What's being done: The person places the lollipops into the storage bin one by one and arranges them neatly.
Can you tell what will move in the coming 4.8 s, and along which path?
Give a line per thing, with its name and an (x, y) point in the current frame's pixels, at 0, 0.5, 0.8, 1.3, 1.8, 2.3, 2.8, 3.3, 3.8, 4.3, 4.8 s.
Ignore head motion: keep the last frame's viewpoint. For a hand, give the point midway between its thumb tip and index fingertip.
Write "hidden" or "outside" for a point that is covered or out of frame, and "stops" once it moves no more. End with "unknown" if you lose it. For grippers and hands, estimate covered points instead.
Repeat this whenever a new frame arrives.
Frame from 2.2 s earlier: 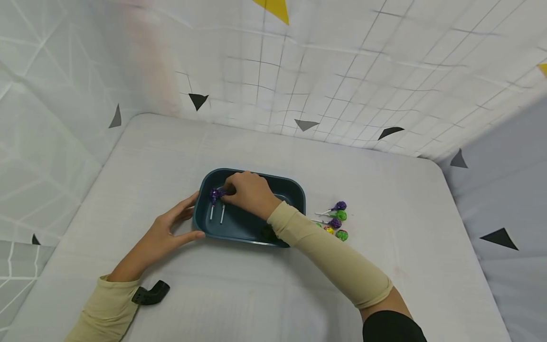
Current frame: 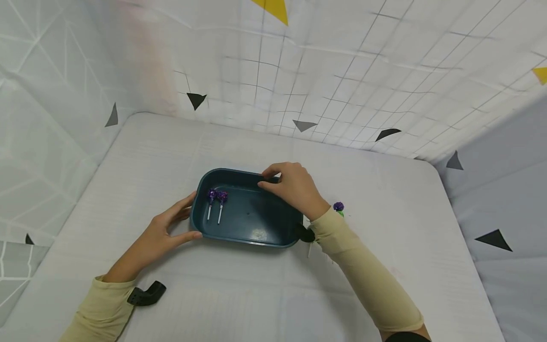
right hand: (266, 181) (281, 180) (290, 180) (309, 182) (326, 187) (340, 193) (344, 198) (344, 203) stops

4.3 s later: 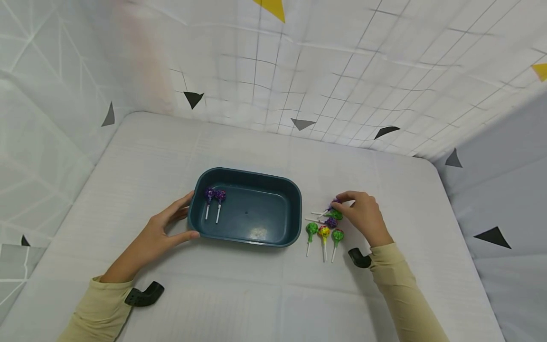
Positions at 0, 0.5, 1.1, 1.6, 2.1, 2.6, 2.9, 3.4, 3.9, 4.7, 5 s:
purple lollipop: (332, 205) (332, 205) (331, 203) (330, 199) (329, 196) (326, 192) (325, 190) (320, 187) (311, 186) (299, 186) (293, 187)
right hand: (340, 203) (340, 202) (339, 200) (338, 195) (336, 193) (333, 190) (331, 188) (326, 185) (317, 185) (303, 185) (297, 186)

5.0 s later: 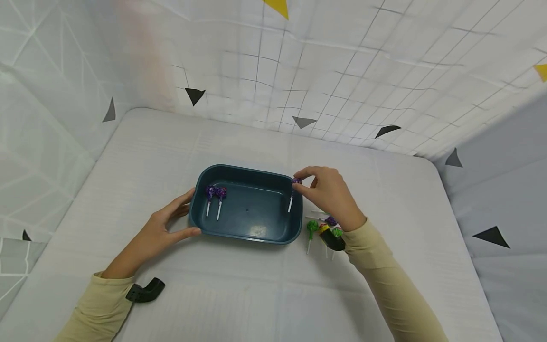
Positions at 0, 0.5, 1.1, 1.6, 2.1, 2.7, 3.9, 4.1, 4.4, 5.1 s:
purple lollipop: (294, 185) (285, 185) (274, 185) (268, 186) (262, 187) (254, 186) (236, 193) (235, 194) (232, 195) (229, 195)
right hand: (299, 184) (288, 183) (278, 183) (271, 183) (265, 184) (258, 182) (240, 188) (238, 189) (236, 191) (233, 192)

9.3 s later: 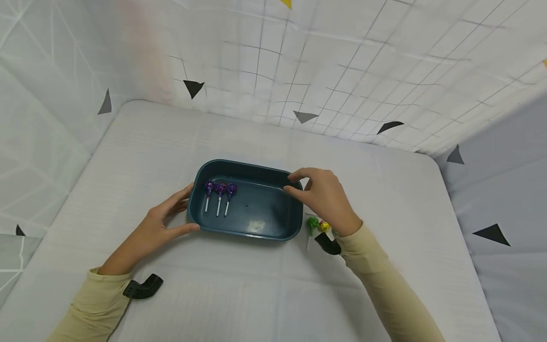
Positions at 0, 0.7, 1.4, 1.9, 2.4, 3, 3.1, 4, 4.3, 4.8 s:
purple lollipop: (330, 218) (330, 218) (330, 218) (330, 218) (329, 218) (330, 216) (329, 216) (330, 214) (331, 211) (332, 204)
right hand: (292, 186) (311, 195) (334, 208) (338, 214) (341, 217) (338, 218) (337, 218) (338, 214) (338, 212) (339, 205)

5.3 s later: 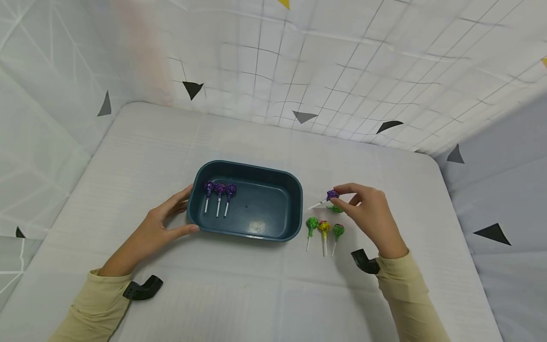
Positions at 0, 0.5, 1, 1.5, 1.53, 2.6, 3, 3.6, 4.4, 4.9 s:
purple lollipop: (330, 197) (321, 194) (310, 193) (300, 192) (299, 192) (277, 193) (269, 193) (258, 193) (247, 193) (243, 193)
right hand: (338, 197) (329, 194) (318, 193) (305, 192) (304, 192) (283, 192) (275, 191) (263, 190) (251, 189) (247, 190)

